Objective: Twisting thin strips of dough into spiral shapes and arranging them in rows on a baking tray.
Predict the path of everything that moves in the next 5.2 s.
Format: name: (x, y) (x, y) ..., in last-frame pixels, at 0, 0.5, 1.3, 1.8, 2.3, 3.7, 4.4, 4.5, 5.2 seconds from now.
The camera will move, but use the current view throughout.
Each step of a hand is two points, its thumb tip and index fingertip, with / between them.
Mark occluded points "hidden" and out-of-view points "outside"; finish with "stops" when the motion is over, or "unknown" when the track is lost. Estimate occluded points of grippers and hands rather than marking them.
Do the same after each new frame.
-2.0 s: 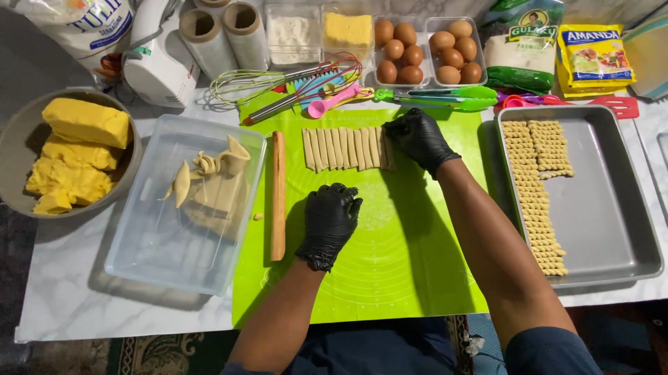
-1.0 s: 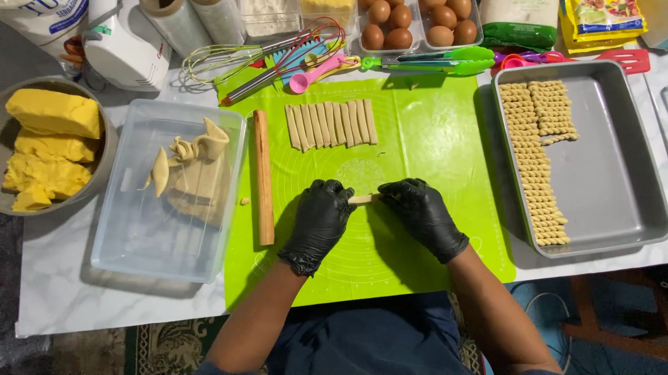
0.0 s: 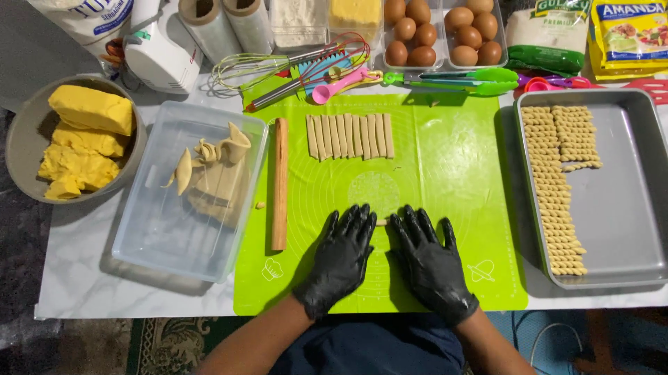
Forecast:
pale dough strip: (381, 222) (384, 223) (389, 209) (389, 217) stops
left hand: (371, 248)/(375, 216) (363, 246)/(368, 213) (385, 227)/(383, 195) (378, 247)/(380, 212) (378, 249)/(378, 214) (366, 249)/(360, 214) (384, 234)/(385, 198) (385, 240)/(383, 205) (391, 245)/(380, 201)
right hand: (392, 253)/(391, 220) (402, 261)/(404, 221) (390, 231)/(395, 198) (395, 243)/(399, 204) (405, 248)/(407, 212) (420, 251)/(430, 209) (387, 234)/(388, 199) (390, 238)/(388, 204) (398, 238)/(400, 202)

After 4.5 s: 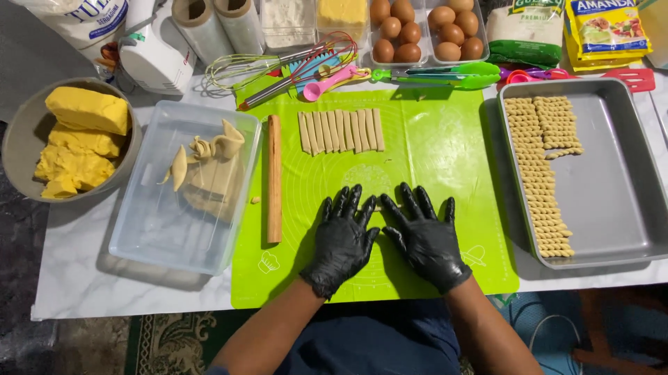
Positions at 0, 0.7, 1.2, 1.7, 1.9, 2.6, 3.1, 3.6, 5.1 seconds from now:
pale dough strip: (378, 209) (382, 206) (383, 201) (381, 208) (373, 209) (379, 203) (378, 202) (390, 200) (374, 203)
left hand: (377, 231)/(374, 198) (382, 235)/(371, 194) (376, 221)/(363, 183) (378, 244)/(360, 203) (377, 238)/(365, 198) (369, 232)/(357, 189) (365, 221)/(346, 181) (398, 236)/(384, 196) (327, 227)/(345, 205)
right hand: (382, 229)/(379, 196) (389, 228)/(390, 194) (403, 220)/(403, 185) (399, 235)/(402, 198) (378, 232)/(375, 199) (399, 225)/(405, 187) (407, 222)/(410, 187) (401, 227)/(402, 192) (399, 224)/(403, 187)

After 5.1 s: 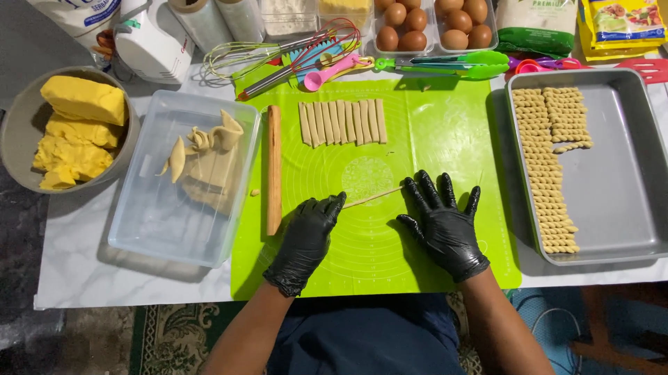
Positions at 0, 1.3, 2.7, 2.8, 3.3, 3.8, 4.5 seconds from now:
pale dough strip: (374, 197) (368, 194) (367, 197) (363, 192) (368, 190) (363, 186) (365, 194)
left hand: (326, 220)/(344, 198) (343, 218)/(330, 184) (323, 222)/(337, 202) (319, 206)/(331, 182) (321, 227)/(333, 197) (320, 196)/(331, 167) (322, 221)/(335, 204)

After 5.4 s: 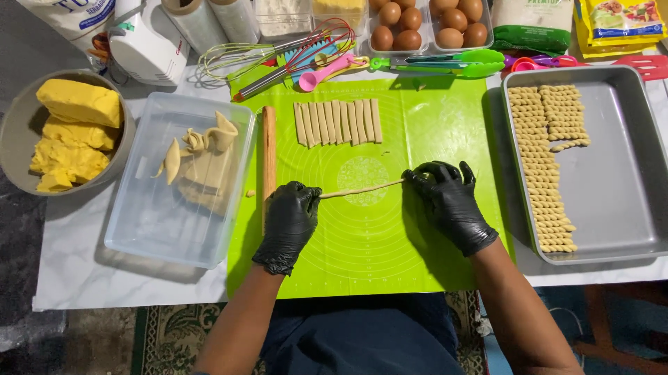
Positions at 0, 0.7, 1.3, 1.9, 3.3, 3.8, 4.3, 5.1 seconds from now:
pale dough strip: (361, 190) (375, 169) (366, 158) (369, 170) (389, 155) (397, 147) (379, 155) (366, 169)
left hand: (316, 197)/(318, 191) (322, 184)/(327, 176) (354, 151)/(358, 141) (372, 164)/(370, 138) (383, 166)/(379, 148) (383, 163)/(384, 149) (359, 155)/(353, 157) (357, 165)/(344, 155)
right hand: (418, 193)/(406, 177) (429, 153)/(421, 147) (382, 152)/(377, 146) (377, 168)/(374, 163) (400, 150)/(408, 139) (415, 146)/(416, 133) (394, 158)/(395, 148) (378, 165)/(380, 161)

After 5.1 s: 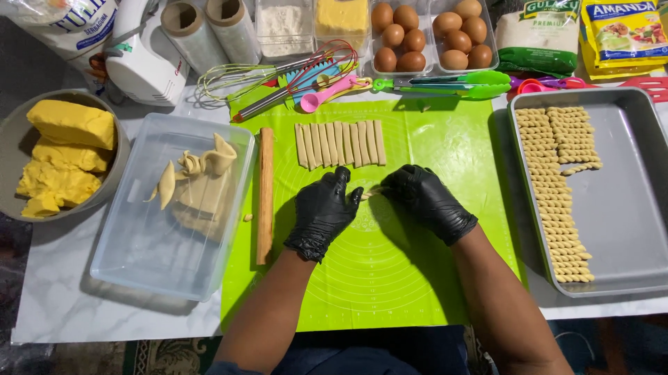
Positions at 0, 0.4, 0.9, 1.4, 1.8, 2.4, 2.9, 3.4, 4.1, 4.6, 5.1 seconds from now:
left hand: (359, 190)/(346, 179) (355, 201)/(345, 197) (353, 197)/(350, 192) (350, 198)/(347, 195) (345, 201)/(341, 200) (340, 200)/(337, 201) (341, 199)/(337, 198) (342, 211)/(337, 208) (379, 197)/(372, 188) stops
right hand: (382, 190)/(383, 186) (384, 197)/(383, 191) (385, 195)/(387, 195) (385, 194)/(387, 190) (386, 197)/(386, 195) (383, 189)/(385, 186) (388, 189)/(386, 189) (385, 192)/(383, 189) (381, 190)/(381, 185) (454, 97)/(453, 82) (463, 83)/(458, 83)

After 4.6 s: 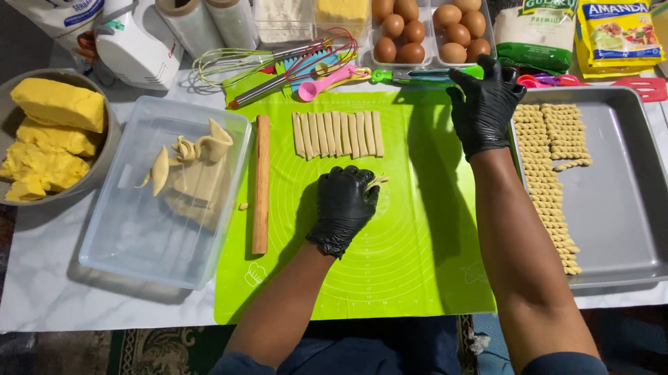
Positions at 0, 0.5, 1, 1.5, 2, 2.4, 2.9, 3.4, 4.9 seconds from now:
pale dough strip: (374, 183) (375, 184) hidden hidden hidden (370, 196) stops
teal plastic dough scraper: (432, 74) (435, 78) (395, 178) (398, 169) (433, 76) stops
left hand: (375, 188)/(369, 180) (377, 187)/(371, 183) (377, 188)/(371, 186) (379, 188)/(370, 183) (382, 187)/(378, 179) (377, 222)/(358, 185) (362, 214)/(353, 214) (354, 205)/(349, 203) (346, 208)/(346, 206)
right hand: (452, 91)/(451, 75) (461, 78)/(457, 77) (409, 191)/(405, 177) (415, 187)/(411, 169) (462, 71)/(454, 72) (403, 164)/(396, 159) (384, 193)/(380, 188) (385, 187)/(388, 184) (386, 196)/(382, 191)

